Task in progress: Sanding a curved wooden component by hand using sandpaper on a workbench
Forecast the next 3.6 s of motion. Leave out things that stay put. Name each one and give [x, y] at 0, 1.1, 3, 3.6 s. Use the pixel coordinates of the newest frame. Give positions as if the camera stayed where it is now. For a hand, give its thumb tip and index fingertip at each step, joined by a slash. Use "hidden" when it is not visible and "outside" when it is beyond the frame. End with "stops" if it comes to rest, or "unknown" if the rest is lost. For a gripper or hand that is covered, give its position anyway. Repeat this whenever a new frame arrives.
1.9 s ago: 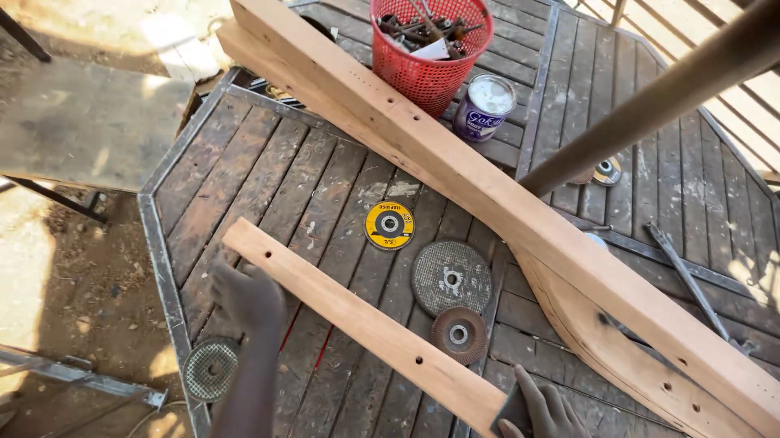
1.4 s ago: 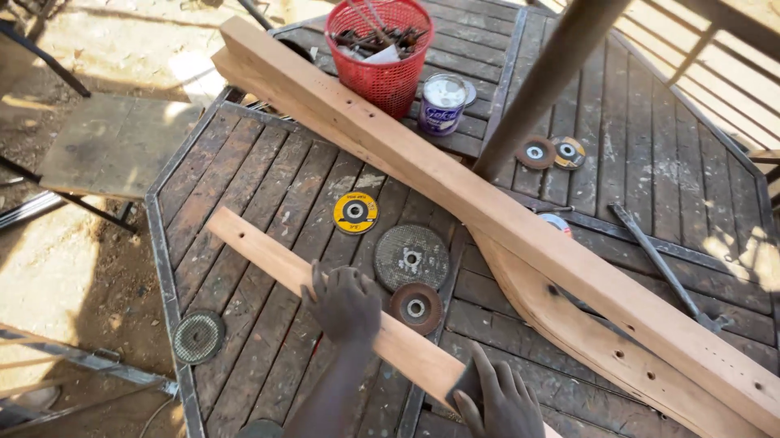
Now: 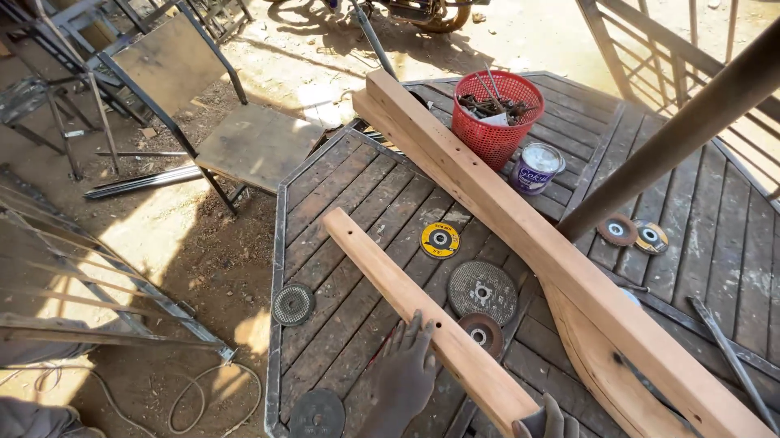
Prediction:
dark folded sandpaper: [531, 425] hidden [520, 393] [519, 395]
brown flap disc with yellow label: [479, 335] [479, 335] [479, 335] [497, 284]
left hand: [432, 354]/[432, 317] [449, 260]/[442, 239] [479, 324]/[486, 298] [478, 302]/[483, 294]

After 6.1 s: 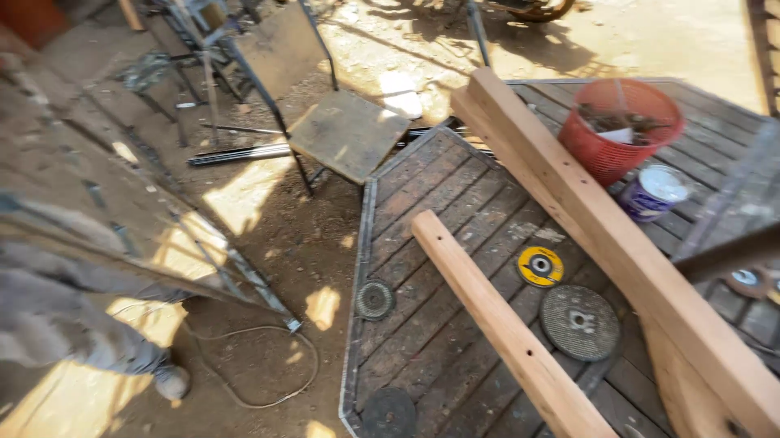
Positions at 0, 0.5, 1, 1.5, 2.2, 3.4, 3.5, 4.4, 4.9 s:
curved wooden piece with drilled holes: hidden hidden [561, 392] [523, 362] [508, 339] [521, 363] [517, 353] [520, 361] [559, 408]
dark folded sandpaper: hidden hidden [602, 422] [514, 310] [446, 230] [512, 305] [516, 307] [525, 321] [546, 353]
left hand: [52, 290]/[69, 288] [436, 338]/[439, 353] [481, 333]/[469, 307] [475, 322]/[466, 318] [473, 325]/[458, 308] [477, 323]/[467, 318] [473, 318]/[464, 309] stops

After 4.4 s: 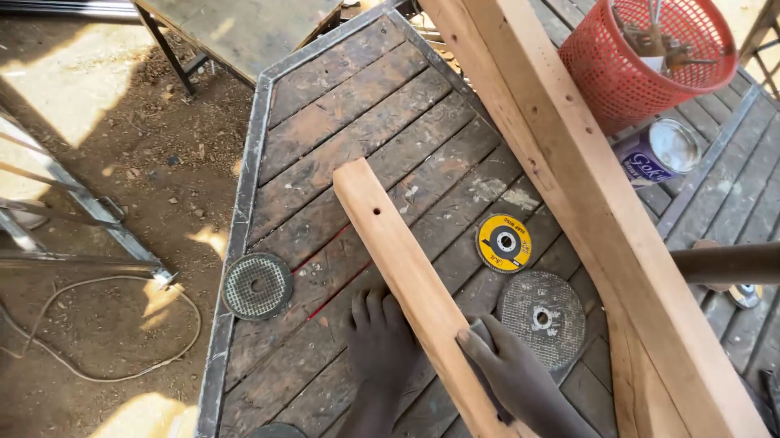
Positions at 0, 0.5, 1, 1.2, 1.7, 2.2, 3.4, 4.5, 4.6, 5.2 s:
curved wooden piece with drilled holes: [463, 383] outside [449, 345] [429, 318] [412, 333] outside outside outside outside outside
dark folded sandpaper: [481, 335] [510, 390] [379, 205] [357, 159] [469, 339] outside outside outside outside outside
left hand: [403, 316]/[390, 304] [402, 317]/[392, 304] [403, 315]/[387, 302] [402, 312]/[387, 298] [398, 314]/[384, 301] [405, 317]/[394, 308] [478, 404]/[482, 375] outside outside outside
right hand: [462, 334]/[458, 333] [493, 392]/[490, 360] [363, 194]/[380, 215] [339, 152]/[355, 165] [331, 163]/[350, 157] outside outside outside outside outside

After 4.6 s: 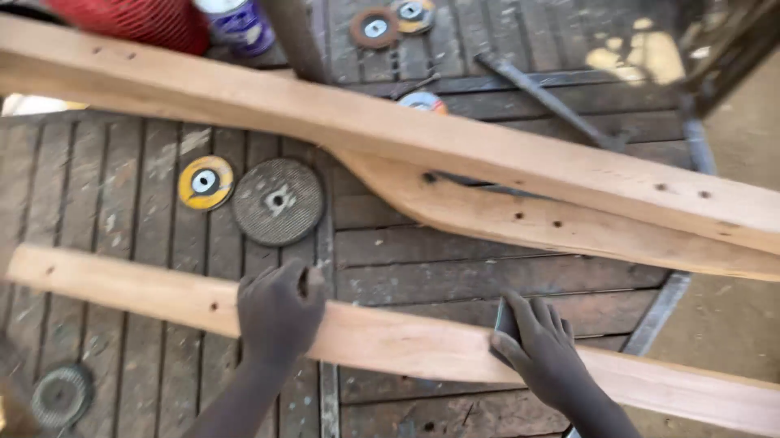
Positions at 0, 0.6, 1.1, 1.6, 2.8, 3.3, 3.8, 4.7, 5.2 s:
curved wooden piece with drilled holes: [420, 348] [382, 345] [386, 344] [378, 346] [386, 345] [368, 337] [423, 346] [435, 346] [453, 361]
dark folded sandpaper: [503, 326] [438, 322] [462, 323] [441, 316] [437, 338] [393, 334] [568, 363] [503, 386] [500, 387]
left hand: [312, 274]/[305, 286] [305, 273]/[297, 291] [308, 272]/[300, 287] [307, 278]/[300, 291] [306, 280]/[302, 285] [304, 278]/[302, 283] [303, 274]/[301, 287] [317, 274]/[311, 285] [369, 374]/[374, 310]
right hand: [495, 339]/[502, 294] [425, 333]/[426, 283] [452, 329]/[454, 281] [431, 325]/[435, 277] [434, 349]/[434, 293] [385, 338]/[401, 282] [564, 366]/[592, 335] [491, 391]/[512, 368] [485, 390]/[504, 359]

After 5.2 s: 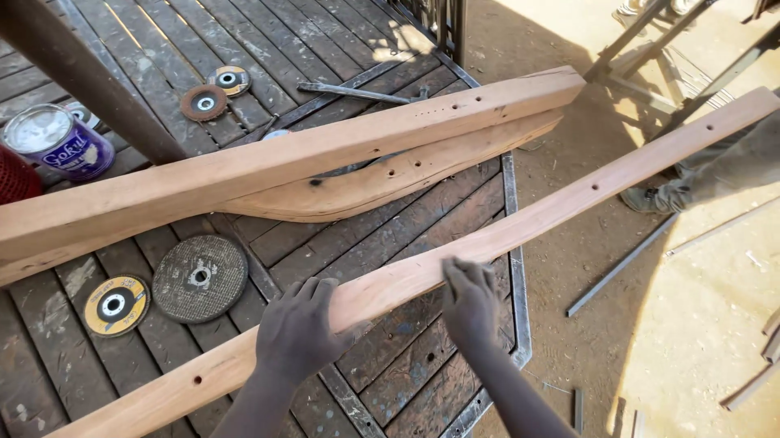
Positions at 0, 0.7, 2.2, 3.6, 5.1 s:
dark folded sandpaper: [451, 280] [446, 282] [455, 279] [438, 295] [432, 274]
left hand: [362, 331]/[335, 285] [355, 331]/[333, 288] [384, 323]/[350, 288] stops
right hand: [443, 289]/[442, 262] [447, 302]/[445, 269] [471, 298]/[461, 269] [457, 315]/[439, 284] [454, 290]/[431, 264]

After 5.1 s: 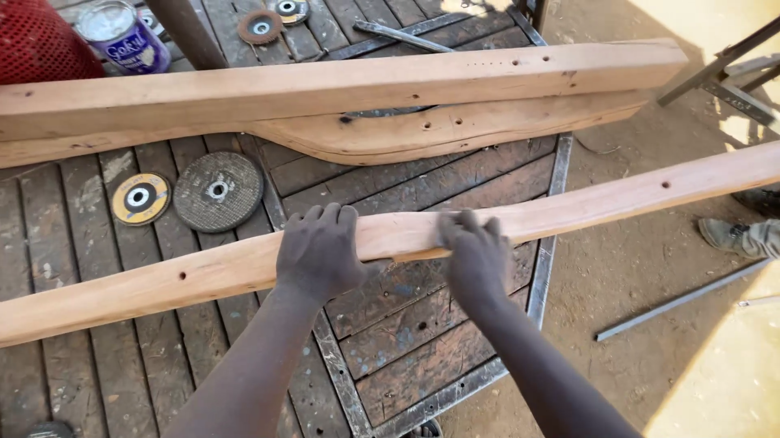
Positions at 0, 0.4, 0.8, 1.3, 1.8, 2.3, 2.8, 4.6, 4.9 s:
curved wooden piece with drilled holes: [414, 234] [416, 232] [410, 233] [396, 234] [415, 229] [415, 229] [425, 220] [407, 257] [406, 261]
dark folded sandpaper: [445, 231] [456, 228] [451, 241] [512, 224] [568, 208] [441, 222] [487, 323] [505, 214] [466, 247]
left hand: [382, 268]/[350, 220] [377, 263]/[350, 217] [376, 263]/[346, 220] [389, 259]/[346, 217] [388, 264]/[347, 223] [385, 263]/[350, 218] [390, 250]/[349, 209] [198, 331]/[149, 299] [195, 356]/[179, 334]
right hand: [464, 254]/[446, 221] [476, 247]/[452, 221] [450, 260]/[447, 230] [548, 247]/[529, 222] [596, 232]/[567, 206] [437, 251]/[430, 222] [512, 327]/[498, 319] [513, 203]/[521, 205] [459, 246]/[462, 238]

